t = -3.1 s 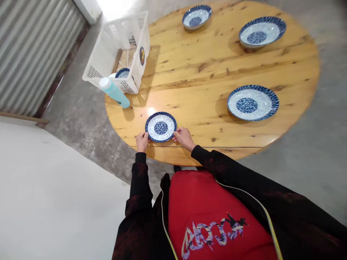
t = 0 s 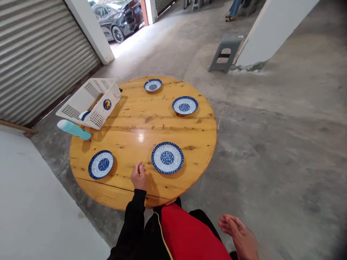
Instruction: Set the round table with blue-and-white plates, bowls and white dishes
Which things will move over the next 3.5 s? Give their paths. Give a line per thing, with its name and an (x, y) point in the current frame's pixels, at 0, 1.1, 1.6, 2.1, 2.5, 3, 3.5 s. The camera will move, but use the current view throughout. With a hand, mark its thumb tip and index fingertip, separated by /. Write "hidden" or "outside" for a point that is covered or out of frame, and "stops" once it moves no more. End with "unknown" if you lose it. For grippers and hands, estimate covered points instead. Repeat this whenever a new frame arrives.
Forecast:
left hand: (140, 165)/(142, 163) (241, 133)/(244, 136) (241, 92)/(242, 94) (211, 70)/(212, 72) (194, 62)/(195, 64) (166, 56)/(167, 58) (148, 61)/(148, 62)

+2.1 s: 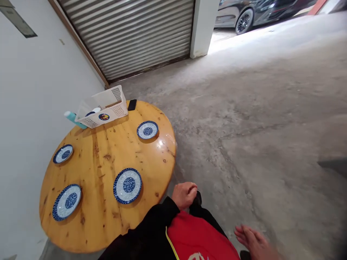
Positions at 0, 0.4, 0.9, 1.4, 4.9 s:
blue-and-white bowl: (93, 116) (93, 116) (93, 116) (93, 116) (103, 121)
left hand: (195, 191)/(199, 193) (198, 154)/(201, 156) (196, 110)/(199, 111) (176, 99)/(178, 100) (104, 123)/(106, 124)
right hand: (241, 229)/(243, 231) (236, 151)/(237, 155) (219, 114)/(221, 119) (193, 95)/(194, 97) (106, 124)/(106, 123)

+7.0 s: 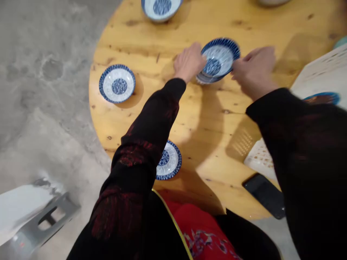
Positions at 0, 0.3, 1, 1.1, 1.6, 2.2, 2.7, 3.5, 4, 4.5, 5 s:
blue-and-white bowl: hidden (224, 69) (180, 176) (186, 188) (165, 163) (165, 159) stops

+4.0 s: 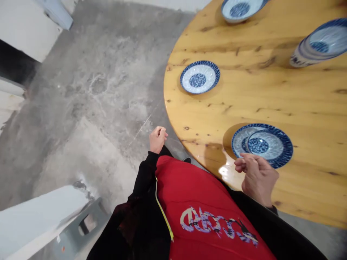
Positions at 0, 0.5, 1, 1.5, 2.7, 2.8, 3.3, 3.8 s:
blue-and-white bowl: (324, 40) (324, 40) (324, 40) (324, 40) (243, 58) (224, 66) (198, 80) (198, 80)
left hand: (162, 131)/(165, 133) (144, 87)/(146, 91) (177, 56)/(174, 63) (271, 27)/(264, 31) (236, 42)/(224, 41) (219, 50)/(208, 48) (196, 65)/(189, 66) (203, 48)/(193, 54)
right hand: (242, 155)/(239, 157) (184, 108)/(183, 117) (238, 77)/(231, 87) (333, 53)/(324, 53) (251, 62)/(250, 65) (231, 71)/(229, 74) (200, 83)/(199, 88) (203, 83)/(200, 91)

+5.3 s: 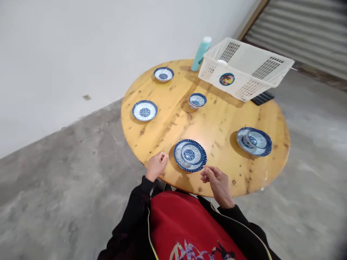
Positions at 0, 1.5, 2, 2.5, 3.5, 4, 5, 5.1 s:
blue-and-white bowl: (197, 100) (197, 100) (197, 100) (200, 101) (152, 109) (149, 110) stops
left hand: (166, 156)/(166, 161) (128, 127)/(128, 132) (168, 94)/(165, 96) (194, 94)/(192, 94) (147, 101)/(147, 101) (144, 104)/(143, 104) (136, 93)/(135, 95) (134, 92)/(133, 94)
right hand: (203, 166)/(203, 168) (150, 135)/(150, 140) (200, 110)/(198, 111) (205, 106)/(206, 107) (155, 113)/(155, 114) (149, 115)/(151, 117) (145, 115)/(145, 118) (143, 115)/(143, 118)

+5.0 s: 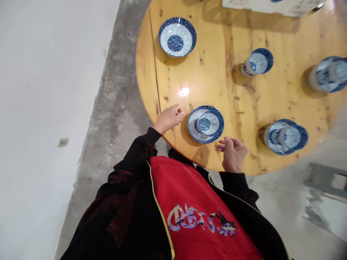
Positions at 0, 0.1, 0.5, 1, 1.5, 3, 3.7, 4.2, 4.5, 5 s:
blue-and-white bowl: (259, 62) (259, 62) (259, 62) (259, 62) (259, 62) (232, 64) (181, 34) (178, 36) (177, 35) (176, 31)
left hand: (183, 114)/(182, 117) (178, 115)/(178, 118) (163, 132)/(163, 136) (166, 119)/(165, 123) (146, 83)/(145, 88) (225, 52)/(224, 55) (172, 20)/(170, 24) (170, 24)/(169, 30) (171, 24)/(169, 31) (160, 8)/(158, 18)
right hand: (225, 137)/(225, 140) (225, 139)/(224, 142) (224, 139)/(221, 139) (214, 128)/(208, 130) (170, 94)/(165, 106) (233, 74)/(233, 72) (184, 46)/(184, 46) (180, 49)/(182, 48) (179, 48)/(181, 49) (182, 35)/(181, 51)

